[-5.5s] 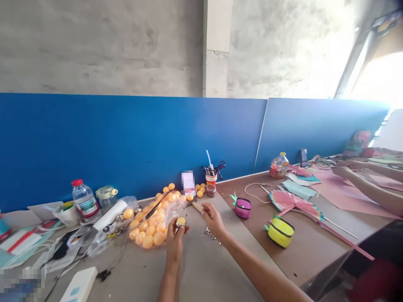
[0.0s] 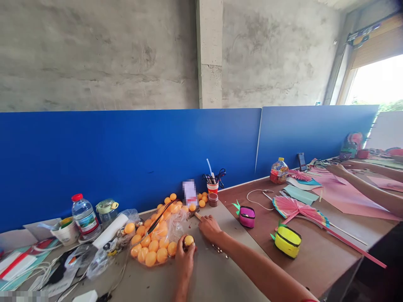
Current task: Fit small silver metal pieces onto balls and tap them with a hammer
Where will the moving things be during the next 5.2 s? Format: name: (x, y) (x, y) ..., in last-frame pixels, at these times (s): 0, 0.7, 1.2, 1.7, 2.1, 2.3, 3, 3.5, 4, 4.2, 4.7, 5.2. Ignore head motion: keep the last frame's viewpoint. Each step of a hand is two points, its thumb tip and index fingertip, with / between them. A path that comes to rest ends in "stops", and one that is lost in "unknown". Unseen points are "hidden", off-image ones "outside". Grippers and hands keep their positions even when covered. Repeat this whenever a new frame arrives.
orange ball with silver metal fitting: (188, 241) (189, 241) (189, 241) (188, 241) (190, 240) (192, 239) (192, 240) (193, 242) stops
right hand: (203, 227)/(202, 229) (213, 235)/(211, 237) (195, 225)/(193, 228) (194, 237)/(195, 238) (195, 234)/(196, 236) (197, 235)/(197, 236) (196, 237)/(197, 238) (197, 240)/(197, 239) (200, 242)/(198, 241) (201, 243)/(200, 242) (199, 243)/(201, 241) (197, 241)/(198, 242)

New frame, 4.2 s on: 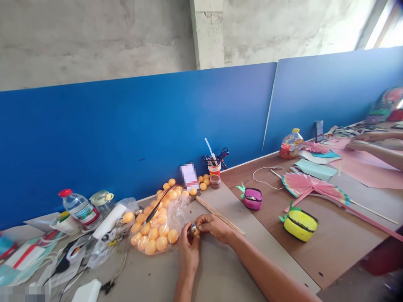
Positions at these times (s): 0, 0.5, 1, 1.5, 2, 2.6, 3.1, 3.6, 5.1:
right hand: (200, 231)/(199, 230) (197, 232)/(201, 229) (196, 230)/(198, 230) (198, 231)/(199, 232) (198, 231)/(200, 233) (198, 231)/(201, 229) (201, 231)/(199, 231) (202, 231)/(200, 229) (217, 219)/(213, 221)

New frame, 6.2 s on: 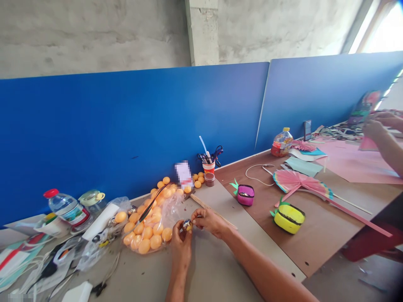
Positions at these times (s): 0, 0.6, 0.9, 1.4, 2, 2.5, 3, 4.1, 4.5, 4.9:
right hand: (193, 224)/(193, 223) (191, 226)/(193, 225) (191, 227)/(193, 226) (192, 227)/(195, 224) (192, 221)/(195, 220) (209, 221)/(205, 220) (205, 214)/(201, 217) (194, 216)/(195, 217) (193, 224)/(193, 223) (193, 225)/(193, 225)

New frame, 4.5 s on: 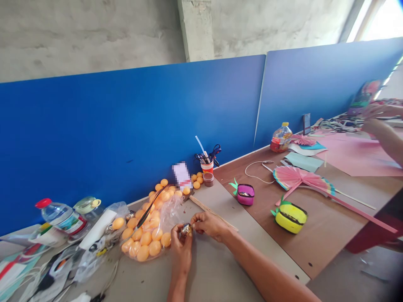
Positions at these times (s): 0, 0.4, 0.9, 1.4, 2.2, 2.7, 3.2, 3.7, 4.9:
right hand: (192, 228)/(192, 227) (192, 230)/(192, 229) (192, 233)/(193, 231) (192, 233)/(194, 230) (200, 219)/(199, 219) (209, 219)/(204, 218) (206, 217)/(202, 219) (191, 224)/(193, 223) (189, 235)/(191, 233)

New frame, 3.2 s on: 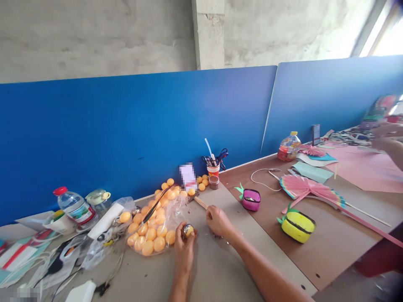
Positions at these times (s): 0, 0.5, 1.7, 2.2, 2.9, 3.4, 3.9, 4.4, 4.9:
right hand: (210, 218)/(206, 220) (196, 222)/(198, 222) (194, 233)/(196, 231) (195, 233)/(198, 230) (214, 225)/(210, 224) (208, 223)/(205, 223) (198, 222)/(199, 220) (195, 229)/(197, 227) (197, 227)/(197, 227)

